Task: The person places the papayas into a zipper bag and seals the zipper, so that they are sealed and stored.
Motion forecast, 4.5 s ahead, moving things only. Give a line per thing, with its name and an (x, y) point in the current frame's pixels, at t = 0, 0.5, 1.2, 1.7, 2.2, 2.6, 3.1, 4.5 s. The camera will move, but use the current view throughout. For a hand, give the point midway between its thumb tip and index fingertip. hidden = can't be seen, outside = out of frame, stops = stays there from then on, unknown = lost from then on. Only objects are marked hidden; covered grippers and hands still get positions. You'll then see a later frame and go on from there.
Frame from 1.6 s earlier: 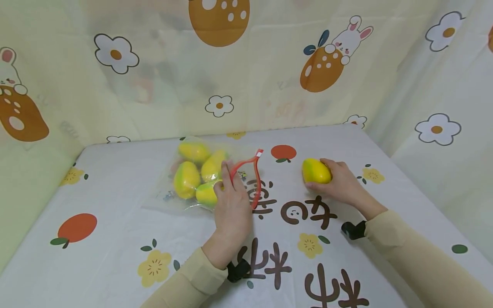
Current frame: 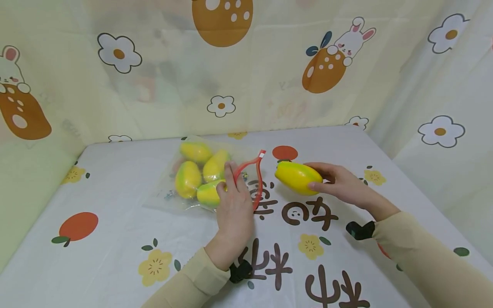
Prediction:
yellow papaya: (298, 178) (275, 186) (265, 186) (258, 183) (248, 180) (233, 179) stops
left hand: (246, 180) (247, 180) (249, 183) (253, 184) (252, 185) (251, 183) (247, 182) (262, 203)
right hand: (311, 174) (288, 182) (282, 181) (275, 180) (266, 184) (258, 198) (270, 192) (273, 158)

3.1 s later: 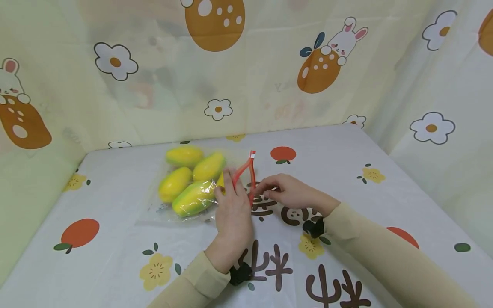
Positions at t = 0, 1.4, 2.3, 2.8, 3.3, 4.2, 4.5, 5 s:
yellow papaya: (226, 181) (226, 181) (239, 190) (241, 186) (241, 186) (245, 183) (245, 181) (241, 181)
clear zipper bag with red zipper, holding papayas: (197, 182) (202, 184) (211, 187) (218, 192) (218, 192) (221, 189) stops
left hand: (244, 184) (259, 204) (259, 172) (261, 153) (259, 152) (258, 145) (256, 144) (254, 142)
right hand: (268, 193) (270, 159) (260, 158) (261, 157) (261, 155) (263, 169) (265, 176) (271, 191)

